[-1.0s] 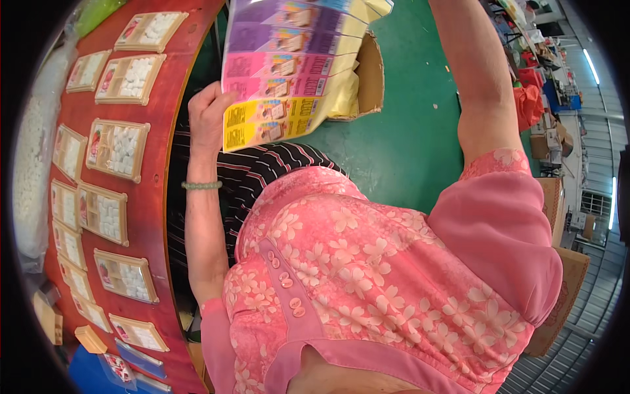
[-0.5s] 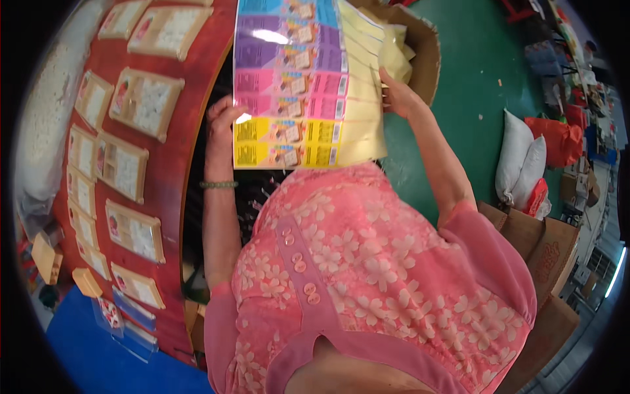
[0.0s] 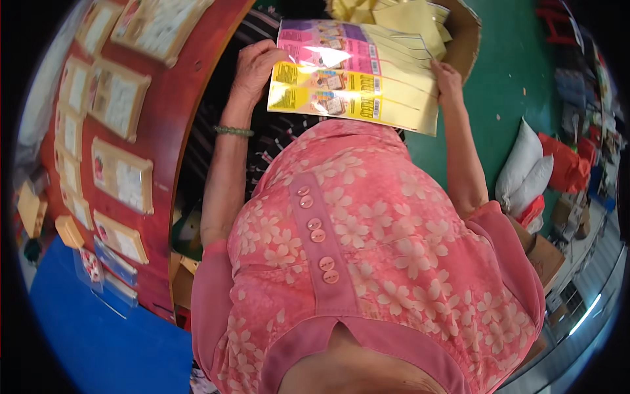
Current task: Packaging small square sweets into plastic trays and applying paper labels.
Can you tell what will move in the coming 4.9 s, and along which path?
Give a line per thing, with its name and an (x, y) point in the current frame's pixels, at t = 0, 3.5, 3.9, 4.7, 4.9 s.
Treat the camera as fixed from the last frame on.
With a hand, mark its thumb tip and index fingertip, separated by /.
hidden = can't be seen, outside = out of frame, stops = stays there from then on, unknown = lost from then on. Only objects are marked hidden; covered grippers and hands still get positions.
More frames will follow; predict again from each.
sheet of colourful labels with yellow backing: (349, 74) (275, 161) (263, 132) (290, 75) (304, 58)
blue paper label strip: hidden hidden hidden (337, 33) (355, 31)
blue paper label strip: hidden hidden hidden (304, 22) (311, 11)
left hand: (282, 52)/(279, 61) (195, 256)/(188, 263) (212, 264)/(206, 270) (208, 261)/(202, 249) (196, 222)/(192, 202)

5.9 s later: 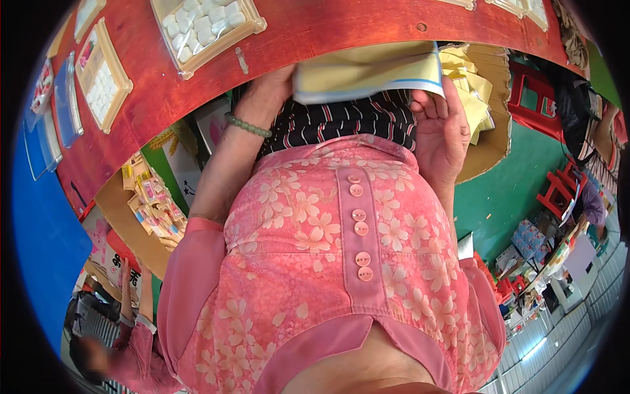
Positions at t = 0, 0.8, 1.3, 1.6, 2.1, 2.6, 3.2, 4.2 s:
sheet of colourful labels with yellow backing: (366, 72) (353, 78) (379, 72) (376, 73) (361, 75) (368, 77) (372, 75) (348, 74)
blue paper label strip: (416, 82) (399, 73) (392, 74) (394, 77) (421, 88) (389, 79) (384, 74) (346, 75)
left hand: (300, 43)/(302, 29) (248, 62)/(284, 49) (340, 63)/(338, 59) (355, 79)/(357, 81) (318, 55)/(315, 44) (344, 92)/(327, 100) (364, 87)/(348, 73) (329, 84)/(327, 79)
right hand: (454, 118)/(442, 80) (374, 114)/(364, 93) (388, 96)/(377, 87) (377, 78)/(397, 54) (362, 88)/(367, 61) (368, 93)/(397, 51) (384, 59)/(382, 42) (364, 49)/(353, 47)

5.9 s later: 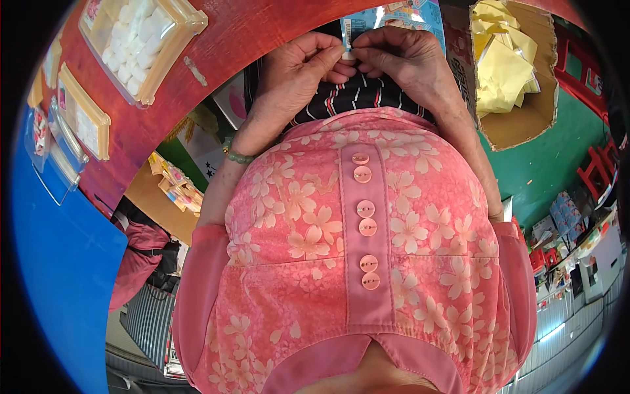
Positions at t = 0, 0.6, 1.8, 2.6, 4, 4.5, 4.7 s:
sheet of colourful labels with yellow backing: (392, 22) (392, 19) (417, 33) (410, 30) (296, 30) hidden hidden
blue paper label strip: (392, 24) (392, 23) (417, 39) (522, 89) (222, 76) (226, 144) (199, 147)
blue paper label strip: (399, 6) (402, 4) hidden (419, 15) hidden hidden hidden
left hand: (341, 46)/(346, 47) (346, 45)/(349, 50) (339, 50)/(345, 56) (325, 45)/(327, 51) (207, 169)/(213, 162) (179, 220)/(181, 202) (157, 210)/(160, 200)
right hand: (361, 53)/(354, 46) (363, 52)/(353, 45) (352, 49)/(347, 47) (572, 136)/(566, 132) (328, 113)/(340, 44) (311, 20)/(295, 3) (283, 1)/outside

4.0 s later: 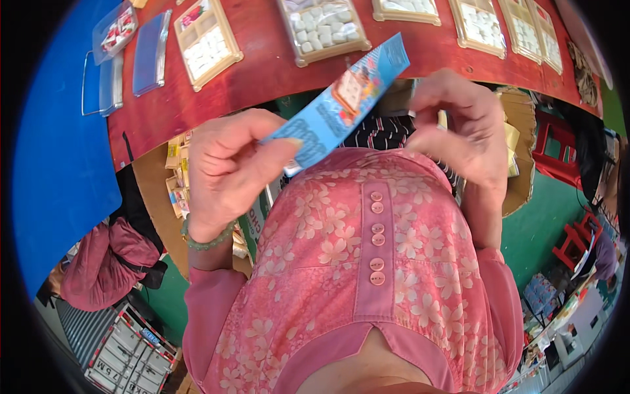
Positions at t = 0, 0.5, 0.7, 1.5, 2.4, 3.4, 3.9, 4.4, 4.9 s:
blue paper label strip: (343, 101) (311, 147) (297, 137) (205, 16) (215, 18) (228, 19) (226, 17) (218, 21) (207, 94)
beige plastic tray of white sweets: (207, 41) (207, 41) (207, 41) (207, 41) (207, 41) (207, 41) (207, 41) (201, 37) (204, 106)
left hand: (297, 155)/(301, 153) (245, 183)/(250, 173) (226, 166)/(228, 162) (166, 40)/(171, 40) (181, 33)/(180, 43) (206, 37)/(196, 47) (209, 34)/(194, 50) (210, 34)/(196, 47) (195, 107)/(188, 132)
right hand: (394, 151)/(411, 115) (392, 96)/(383, 81) (388, 79)/(394, 78) outside outside outside outside (221, 77)/(218, 11) (245, 153)/(204, 88)

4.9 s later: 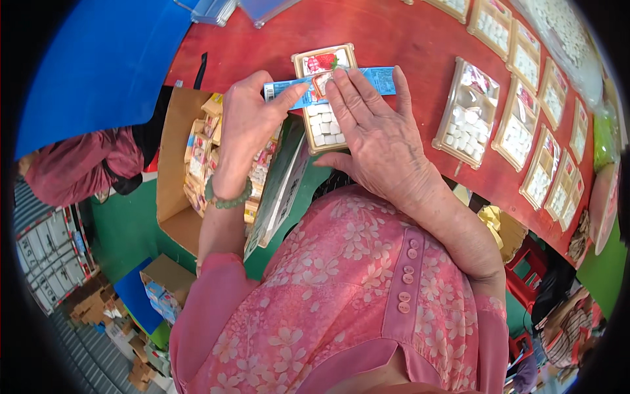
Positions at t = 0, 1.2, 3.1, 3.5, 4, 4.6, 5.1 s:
blue paper label strip: (328, 87) (317, 115) (374, 220) (377, 211) (360, 142) (261, 6) (271, 4)
beige plastic tray of white sweets: (328, 98) (320, 113) (396, 238) (392, 219) (387, 122) (261, 24) (274, 25)
left hand: (304, 87)/(277, 102) (298, 128)/(281, 141) (377, 221)/(389, 181) (381, 208)/(383, 177) (368, 150)/(367, 133) (249, 24)/(226, 12) (410, 206)/(411, 203)
right hand: (329, 159)/(338, 83) (347, 117)/(343, 86) (399, 222)/(393, 220) (391, 215)/(381, 196) (379, 149)/(378, 118) (458, 186)/(473, 175) (446, 208)/(465, 194)

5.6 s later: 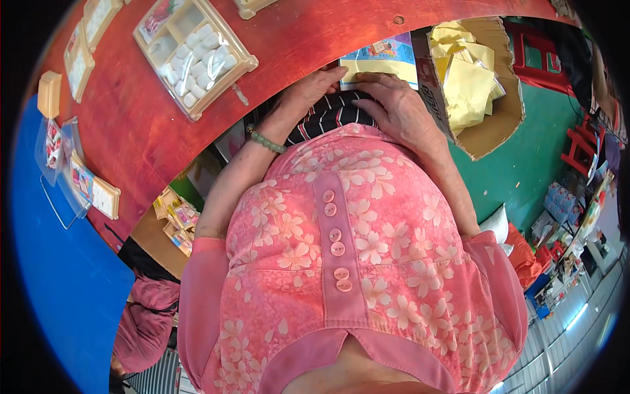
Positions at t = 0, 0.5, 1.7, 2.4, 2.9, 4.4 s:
sheet of colourful labels with yellow backing: (379, 64) (371, 64) (352, 74) (351, 74) (363, 72) (360, 54)
blue paper label strip: (379, 51) (396, 49) (383, 48) (381, 47) (377, 50) (383, 85)
left hand: (347, 68)/(342, 69) (335, 71)/(334, 67) (322, 79)/(322, 71) (330, 75)/(330, 69) (324, 76)/(322, 76) (373, 87)/(379, 87)
right hand: (363, 103)/(362, 84) (354, 65)/(347, 58) (342, 73)/(337, 59) (341, 69)/(337, 59) (398, 48)/(389, 45) (415, 97)/(423, 91)

